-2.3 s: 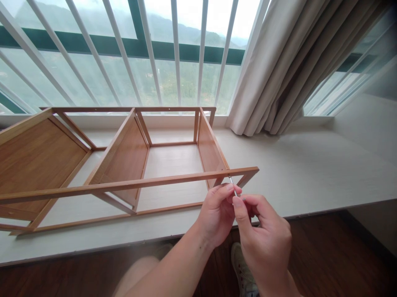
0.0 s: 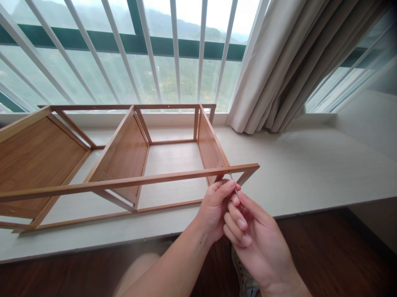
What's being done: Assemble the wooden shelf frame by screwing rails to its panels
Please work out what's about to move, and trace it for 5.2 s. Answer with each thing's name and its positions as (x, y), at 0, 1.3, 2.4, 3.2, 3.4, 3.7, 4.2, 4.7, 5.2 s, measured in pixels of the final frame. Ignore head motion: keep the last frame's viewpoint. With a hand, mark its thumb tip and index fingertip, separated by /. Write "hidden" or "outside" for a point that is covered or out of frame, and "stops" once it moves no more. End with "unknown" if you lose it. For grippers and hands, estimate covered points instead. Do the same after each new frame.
small metal hex key: (236, 189) (235, 187) (237, 188) (237, 187) (237, 187) (236, 186) (234, 200) (219, 241) (218, 263)
left hand: (234, 181)/(237, 190) (233, 181)/(239, 190) (235, 182)/(241, 189) (234, 180)/(239, 188) (234, 179)/(240, 188) (235, 179)/(241, 188) (238, 206)/(242, 211) (210, 228)/(203, 230) outside/(200, 278)
right hand: (242, 193)/(236, 207) (243, 193)/(233, 206) (239, 200)/(237, 204) (237, 198)/(239, 198) (238, 198)/(238, 199) (243, 193)/(237, 208) (237, 211)/(236, 229) (223, 238)/(240, 254) unknown

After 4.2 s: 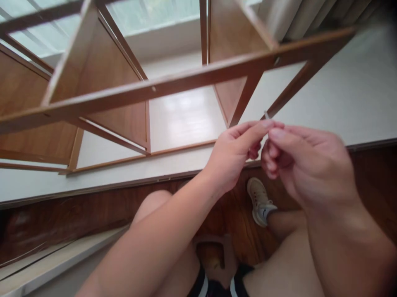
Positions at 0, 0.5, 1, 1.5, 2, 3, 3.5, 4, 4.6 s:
small metal hex key: (268, 119) (238, 176) (236, 194) (234, 213) (231, 236) (334, 256) hidden hidden hidden
left hand: (277, 124)/(279, 135) (228, 163)/(219, 168) (227, 217)/(218, 204) (220, 236)/(212, 234) (150, 253)/(155, 244) outside/(109, 289) (93, 291)/(114, 277) (93, 268)/(111, 253) (71, 270)/(81, 255)
right hand: (273, 134)/(267, 158) (241, 174)/(261, 186) unknown

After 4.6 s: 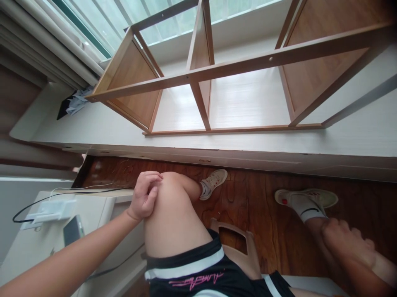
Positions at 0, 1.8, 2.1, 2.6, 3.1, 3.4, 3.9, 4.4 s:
small metal hex key: hidden hidden hidden hidden hidden (333, 125) outside outside
left hand: (157, 189)/(162, 182) (174, 187)/(180, 187) (176, 188)/(183, 190) (168, 185)/(172, 189) (206, 199)/(211, 204) (314, 122)/(325, 131) outside outside
right hand: (334, 228)/(329, 229) (231, 218)/(234, 217) (201, 216)/(203, 213) (194, 208)/(194, 205) unknown

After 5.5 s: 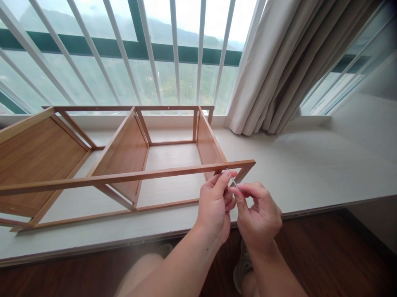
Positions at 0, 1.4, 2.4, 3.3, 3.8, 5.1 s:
right hand: (236, 192)/(238, 189) (234, 192)/(234, 194) (235, 189)/(245, 182) (235, 189)/(246, 183) (234, 191)/(235, 197) (233, 192)/(236, 194)

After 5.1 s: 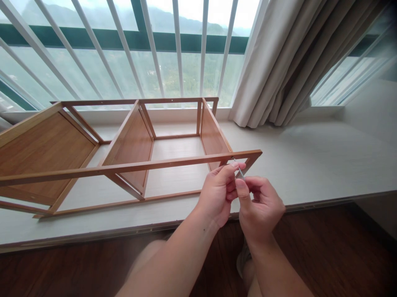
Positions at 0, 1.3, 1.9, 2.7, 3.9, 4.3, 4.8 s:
right hand: (238, 181)/(241, 184) (239, 181)/(247, 179) (240, 178)/(247, 179) (242, 177)/(253, 177) (241, 179)/(254, 178) (244, 178)/(244, 182) (242, 179)/(247, 180)

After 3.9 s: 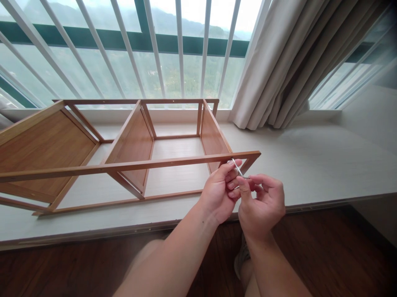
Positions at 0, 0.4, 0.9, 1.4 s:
right hand: (240, 179)/(252, 179) (243, 178)/(243, 183) (241, 180)/(246, 181) (242, 179)/(248, 179)

